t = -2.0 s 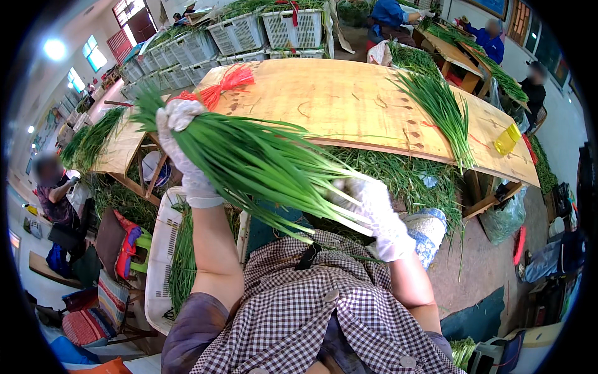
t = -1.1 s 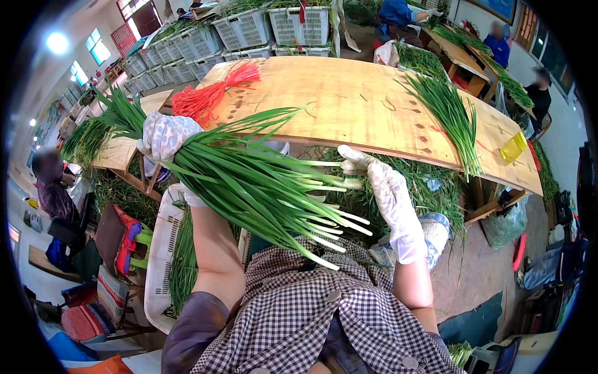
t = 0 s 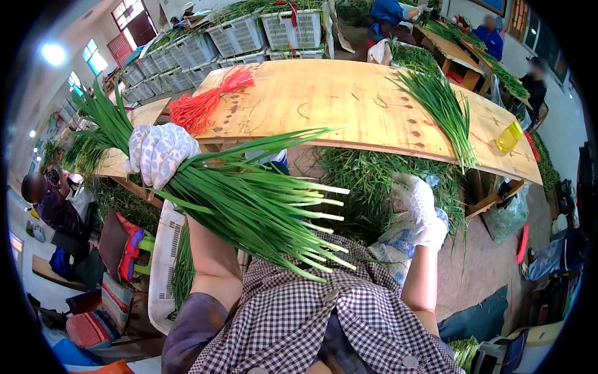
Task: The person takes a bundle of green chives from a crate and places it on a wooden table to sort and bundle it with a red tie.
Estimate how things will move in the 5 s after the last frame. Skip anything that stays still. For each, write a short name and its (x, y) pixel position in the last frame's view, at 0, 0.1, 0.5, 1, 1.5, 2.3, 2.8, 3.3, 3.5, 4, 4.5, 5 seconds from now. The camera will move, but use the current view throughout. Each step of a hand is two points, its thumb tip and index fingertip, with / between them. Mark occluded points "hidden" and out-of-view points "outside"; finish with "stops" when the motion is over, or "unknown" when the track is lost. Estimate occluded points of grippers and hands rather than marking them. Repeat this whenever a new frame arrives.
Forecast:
large bunch of green chives: (229, 192) (228, 193) (237, 192) (236, 192) (252, 137) (259, 147) (235, 136) (237, 157) (237, 161) (230, 158) (238, 164) (223, 137)
left hand: (125, 163)/(135, 166) (121, 168)/(131, 170) (126, 154)/(136, 159) (138, 142)/(145, 149) (166, 118)/(173, 123) (181, 114)/(187, 122) (156, 126)/(160, 127) (140, 131)/(151, 143) (142, 131)/(153, 143) (137, 135)/(149, 147) (153, 119)/(161, 137) (143, 114)/(151, 121)
right hand: (396, 184)/(399, 178) (366, 192)/(360, 175) (321, 204)/(309, 192) (310, 191)/(300, 176) (377, 161)/(371, 151) (365, 156)/(360, 144) (405, 172)/(407, 164) (366, 169)/(356, 152) (355, 183)/(350, 162) (400, 181)/(401, 176) (357, 164)/(349, 162) (329, 200)/(326, 177)

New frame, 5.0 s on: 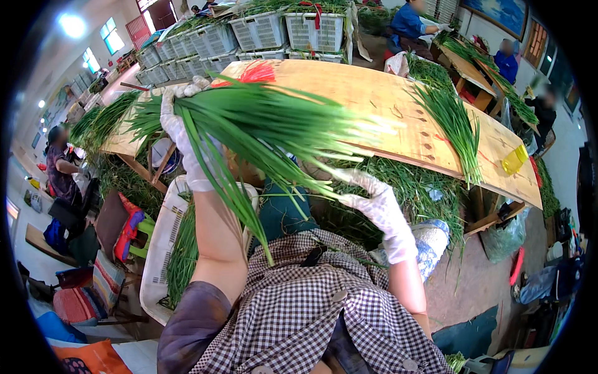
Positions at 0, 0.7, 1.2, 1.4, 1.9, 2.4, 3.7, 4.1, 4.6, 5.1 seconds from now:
large bunch of green chives: (254, 122) (236, 95) (205, 78) (251, 60) (352, 98) (365, 98) (372, 100) stops
small bunch of green chives: hidden hidden hidden hidden hidden hidden (316, 129) (334, 131) (321, 127) (324, 116)
left hand: (170, 88)/(178, 97) (188, 56)/(204, 64) (152, 28)/(158, 28) (202, 5)/(208, 7) (288, 71)/(275, 60) (349, 247)/(347, 248) (326, 140)/(338, 141) (347, 144)/(353, 149) (329, 141)/(339, 143) (335, 134)/(337, 137)
right hand: (344, 198)/(343, 175) (308, 238)/(302, 222) (394, 107)/(410, 107) (305, 139)/(296, 137) (392, 108)/(392, 104) (375, 132)/(367, 117) (378, 150)/(389, 147) (365, 163)/(366, 163) (368, 179)/(372, 182) (399, 126)/(406, 128)

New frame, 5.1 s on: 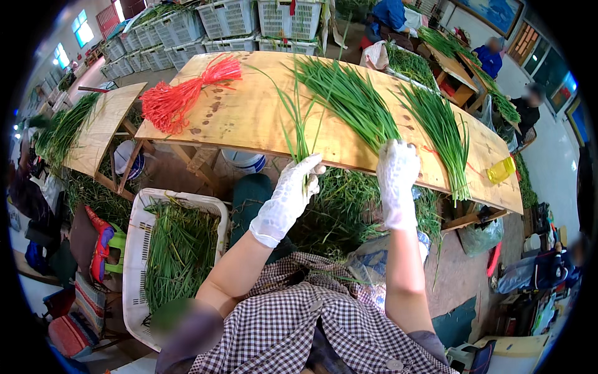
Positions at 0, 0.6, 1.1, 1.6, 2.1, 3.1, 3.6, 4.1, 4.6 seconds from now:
small bunch of green chives: (300, 133) (312, 154) (292, 126) (301, 141) (292, 141) (293, 144) (289, 153) (294, 154) (295, 151)
left hand: (313, 155)/(315, 159) (335, 188)/(335, 187) (307, 147)/(319, 149) (310, 164)/(315, 165) (309, 164)/(308, 167) (308, 167)/(310, 166) (306, 169)/(313, 169) (319, 179)/(319, 178) (324, 185)/(316, 180)
right hand: (388, 143)/(394, 146) (337, 204)/(337, 201) (380, 163)/(390, 162) (380, 156)/(379, 157) (380, 163)/(375, 171) (405, 142)/(407, 134) (339, 197)/(339, 196) (340, 201)/(325, 206) (339, 200)/(336, 195)

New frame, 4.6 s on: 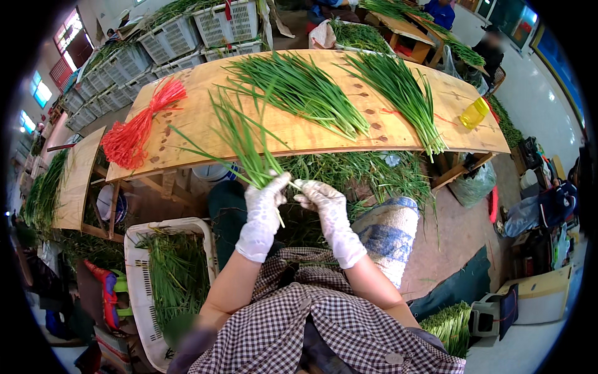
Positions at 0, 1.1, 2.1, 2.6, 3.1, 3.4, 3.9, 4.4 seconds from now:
small bunch of green chives: (248, 150) (247, 173) (240, 172) (243, 165) (251, 156) (246, 140) (274, 136) (245, 133)
left hand: (285, 175)/(276, 173) (284, 196)/(278, 194) (271, 201)/(275, 199) (270, 187)/(276, 181) (283, 181)/(282, 185) (285, 162)/(283, 160) (304, 157)/(317, 152) (285, 151)/(286, 164)
right hand: (305, 187)/(302, 183) (286, 183)/(288, 164) (271, 177)/(276, 171) (327, 146)/(328, 156) (286, 201)/(288, 198) (318, 187)/(311, 188) (287, 186)/(292, 155) (342, 135)/(351, 137)

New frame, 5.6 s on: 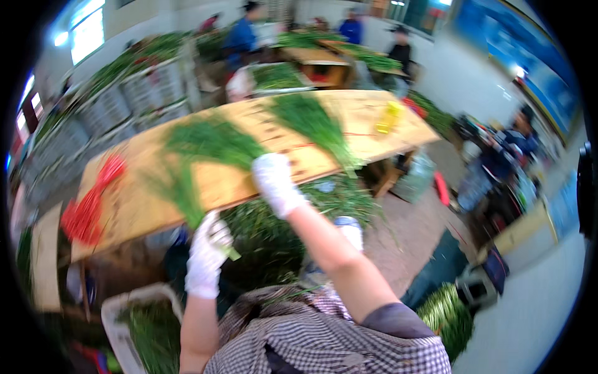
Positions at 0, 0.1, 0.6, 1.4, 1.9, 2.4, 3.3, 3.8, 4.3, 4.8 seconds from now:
small bunch of green chives: (185, 194) (181, 194) (194, 196) (177, 204) (187, 201) (187, 199) (189, 192) (196, 196) (196, 195) (177, 179)
left hand: (213, 213)/(209, 222) (206, 210)/(206, 218) (224, 217)/(229, 210) (213, 222)/(220, 219) (217, 218)/(221, 215) (219, 213)/(222, 209) (227, 204)/(226, 205) (229, 206)/(228, 208) (226, 217)/(229, 213) (204, 197)/(210, 194)
right hand: (265, 169)/(265, 172) (256, 158)/(257, 160) (255, 230)/(249, 231) (226, 228)/(223, 227) (235, 221)/(231, 222) (241, 229)/(238, 225) (238, 217)/(240, 213) (243, 227)/(245, 219) (245, 218)/(242, 220) (263, 196)/(268, 198)

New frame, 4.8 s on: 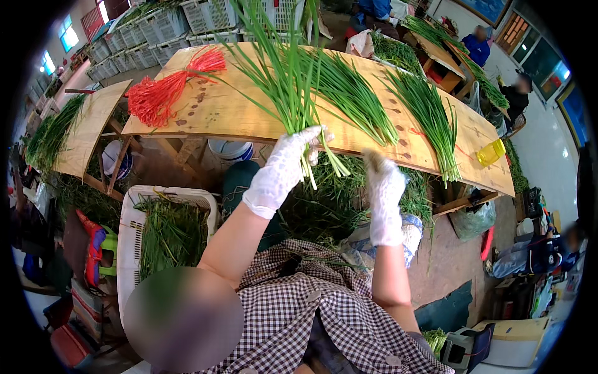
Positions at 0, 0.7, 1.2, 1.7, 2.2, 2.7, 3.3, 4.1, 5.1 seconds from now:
small bunch of green chives: (292, 98) (278, 118) (289, 125) (276, 112) (288, 123) (279, 116) (298, 125) (290, 124) (287, 113)
left hand: (313, 129)/(320, 130) (311, 148)/(311, 147) (321, 160)/(316, 152) (311, 133)/(315, 135) (323, 156)/(322, 151) (310, 143)/(311, 139) (327, 167)/(324, 157) (320, 164)/(318, 155) (314, 143)/(317, 143)
right hand: (365, 158)/(366, 163) (372, 134)/(372, 137) (328, 172)/(326, 172) (384, 135)/(388, 141) (336, 179)/(333, 181) (337, 220)/(340, 218) (332, 183)/(324, 183) (327, 184)/(320, 182) (390, 138)/(399, 143)

